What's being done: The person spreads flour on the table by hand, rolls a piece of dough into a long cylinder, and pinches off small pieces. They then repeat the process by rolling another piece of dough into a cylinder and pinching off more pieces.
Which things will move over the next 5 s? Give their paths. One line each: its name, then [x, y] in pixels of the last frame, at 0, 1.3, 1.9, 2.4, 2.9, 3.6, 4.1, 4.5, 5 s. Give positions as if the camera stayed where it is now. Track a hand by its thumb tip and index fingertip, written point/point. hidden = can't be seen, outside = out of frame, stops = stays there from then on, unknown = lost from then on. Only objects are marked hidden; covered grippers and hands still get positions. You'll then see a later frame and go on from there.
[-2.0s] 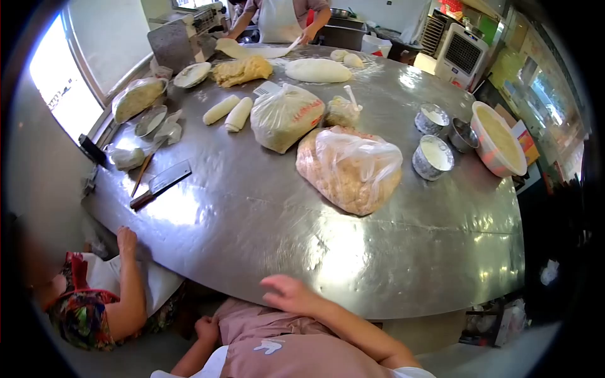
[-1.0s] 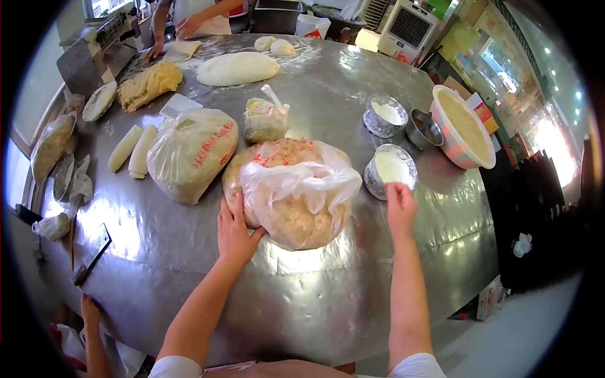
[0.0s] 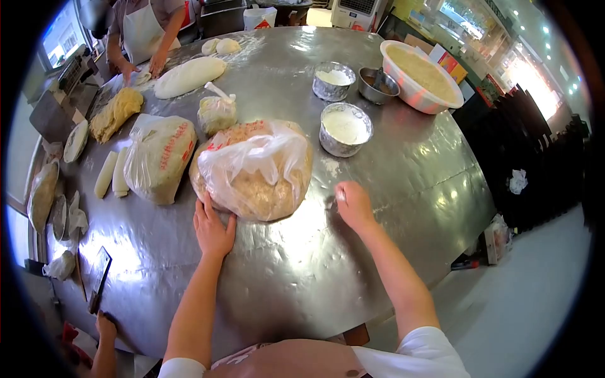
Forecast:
white dough roll: [105, 175] [105, 175] [105, 175] [105, 175] [105, 175] [108, 170] [107, 182] [112, 227] [126, 235]
left hand: [232, 217]/[205, 193] [231, 229]/[215, 211] [203, 293]/[183, 274] [196, 297]/[168, 285] [222, 267]/[220, 253] [110, 177]/[94, 175] [112, 200]/[105, 199] [125, 246]/[114, 244] [135, 231]/[115, 233]
right hand: [333, 192]/[338, 189] [393, 204]/[405, 192] [351, 221]/[374, 208] [244, 309]/[235, 287] [272, 264]/[274, 239] [250, 255]/[249, 229] stops

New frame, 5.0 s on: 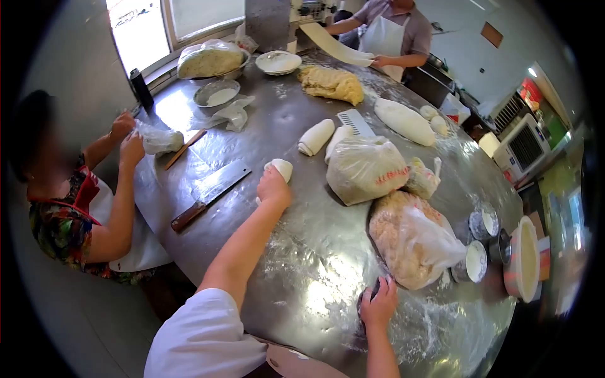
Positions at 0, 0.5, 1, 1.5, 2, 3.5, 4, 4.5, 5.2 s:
white dough roll: [275, 179] [347, 305] [343, 317] [348, 312] [349, 315] [343, 295] [350, 293] [337, 310] [334, 310]
left hand: [289, 187]/[269, 166] [339, 322]/[358, 293] [325, 321]/[328, 305] [340, 325]/[349, 301] [325, 323]/[340, 298] [348, 280]/[348, 253] [337, 299]/[331, 279] [302, 312]/[308, 287] [306, 307]/[306, 283]
right hand: [369, 291]/[383, 279] [380, 304]/[387, 293] [355, 340]/[371, 322] [344, 328]/[370, 314] [355, 335]/[378, 318] [379, 293]/[395, 284] [365, 313]/[383, 307] [354, 334]/[372, 323] [355, 328]/[371, 317]

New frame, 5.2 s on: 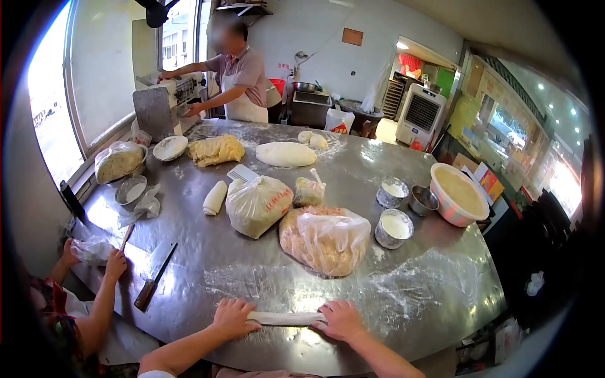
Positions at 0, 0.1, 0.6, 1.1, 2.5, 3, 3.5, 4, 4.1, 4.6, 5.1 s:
white dough roll: [286, 318] [282, 318] [285, 341] [285, 329] [286, 326] [284, 320] [282, 318] [280, 323] [281, 319] [274, 320] [283, 335]
left hand: [260, 324]/[251, 307] [270, 317]/[261, 297] [282, 347]/[275, 328] [274, 336]/[266, 315] [250, 337]/[240, 321] [248, 329]/[238, 313] [301, 326]/[293, 316] [285, 336]/[280, 318] [288, 331]/[281, 315] [288, 322]/[278, 299] [279, 345]/[272, 324]
right hand: [313, 324]/[322, 310] [301, 315]/[308, 298] [286, 346]/[296, 327] [300, 342]/[307, 325] [326, 335]/[334, 321] [322, 327]/[332, 316] [303, 329]/[312, 316] [313, 336]/[318, 318] [311, 331]/[319, 316] [318, 322]/[321, 307] [291, 341]/[301, 325]

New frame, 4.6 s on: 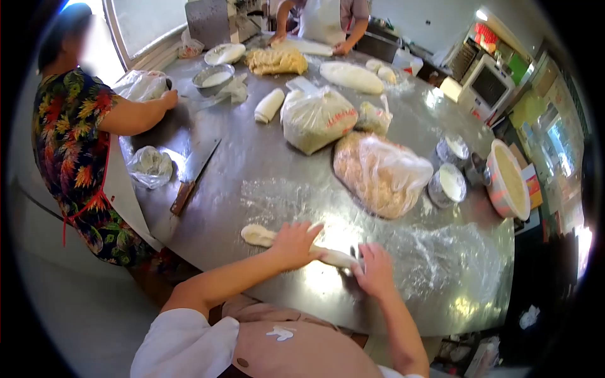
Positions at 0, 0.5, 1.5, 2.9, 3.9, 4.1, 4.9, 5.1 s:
white dough roll: [308, 249] [312, 269] [306, 264] [327, 265] [313, 259] [315, 260] [322, 256] [321, 261]
left hand: [323, 255]/[318, 227] [305, 279]/[304, 253] [270, 263]/[265, 236] [316, 276]/[322, 253] [273, 255]/[262, 242] [275, 253]/[268, 237] [292, 228]/[279, 203] [285, 247]/[284, 224]
right hand: [354, 263]/[361, 248] [319, 278]/[334, 261] [363, 292]/[378, 276] [338, 281]/[354, 258] [361, 279]/[375, 273] [361, 273]/[372, 263] [352, 243]/[372, 232] [347, 267]/[361, 251]

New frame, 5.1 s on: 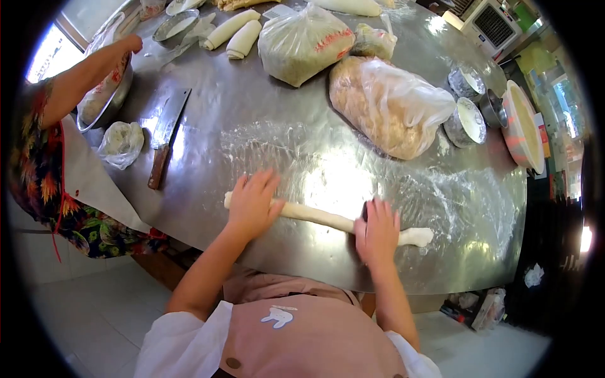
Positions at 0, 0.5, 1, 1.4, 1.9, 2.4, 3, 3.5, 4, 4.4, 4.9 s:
white dough roll: [325, 218] [329, 212] [335, 216] [332, 256] [339, 223] [346, 214] [343, 209] [332, 207] [290, 230] stops
left hand: [280, 205]/[275, 176] [267, 168]/[247, 144] [264, 172]/[245, 147] [261, 246]/[260, 220] [354, 203]/[346, 174] [333, 183]/[322, 153] [308, 198]/[304, 175] [267, 204]/[256, 191] [308, 224]/[300, 191] [332, 237]/[335, 209] [334, 252]/[342, 217]
right hand: [356, 223]/[371, 202] [390, 196]/[407, 186] [405, 200]/[419, 191] [385, 265]/[394, 249] [361, 197]/[376, 182] [375, 189]/[394, 175] [380, 213]/[393, 196] [391, 227]/[405, 219] [362, 206]/[377, 187] [351, 240]/[368, 219] [373, 239]/[388, 221]

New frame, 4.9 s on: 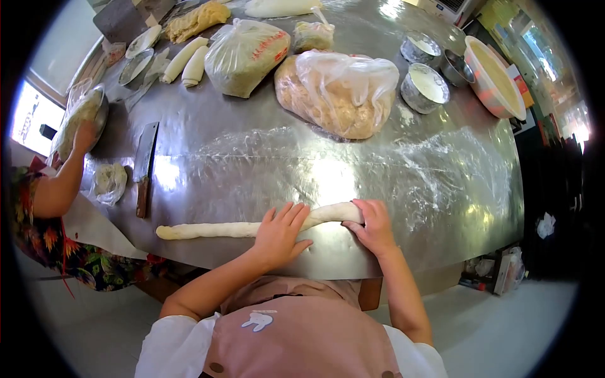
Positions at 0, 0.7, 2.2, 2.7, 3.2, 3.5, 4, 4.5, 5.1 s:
white dough roll: [265, 229] [260, 232] [245, 231] [243, 231] [237, 232] [246, 236] [252, 249] [242, 248] [238, 242]
small dough piece: hidden hidden [331, 230] [333, 186] [333, 186] [333, 186] [333, 186] [333, 186] hidden
small dough piece: hidden hidden hidden hidden hidden [346, 220] [350, 168] stops
small dough piece: hidden hidden hidden hidden hidden hidden hidden [319, 222] [298, 169]
left hand: [309, 243]/[308, 208] [349, 240]/[353, 224] [330, 241]/[332, 225] [331, 238]/[329, 205] [309, 239]/[314, 214] [335, 235]/[335, 228] [333, 235]/[318, 180] [316, 237]/[318, 223] [315, 232]/[294, 182]
right hand: [346, 224]/[356, 203] [346, 220]/[351, 219] [317, 226]/[328, 222] [345, 192]/[348, 182] [309, 219]/[315, 217] [330, 212]/[341, 212] [326, 217]/[331, 200] [304, 219]/[316, 215] [318, 185]/[323, 170]

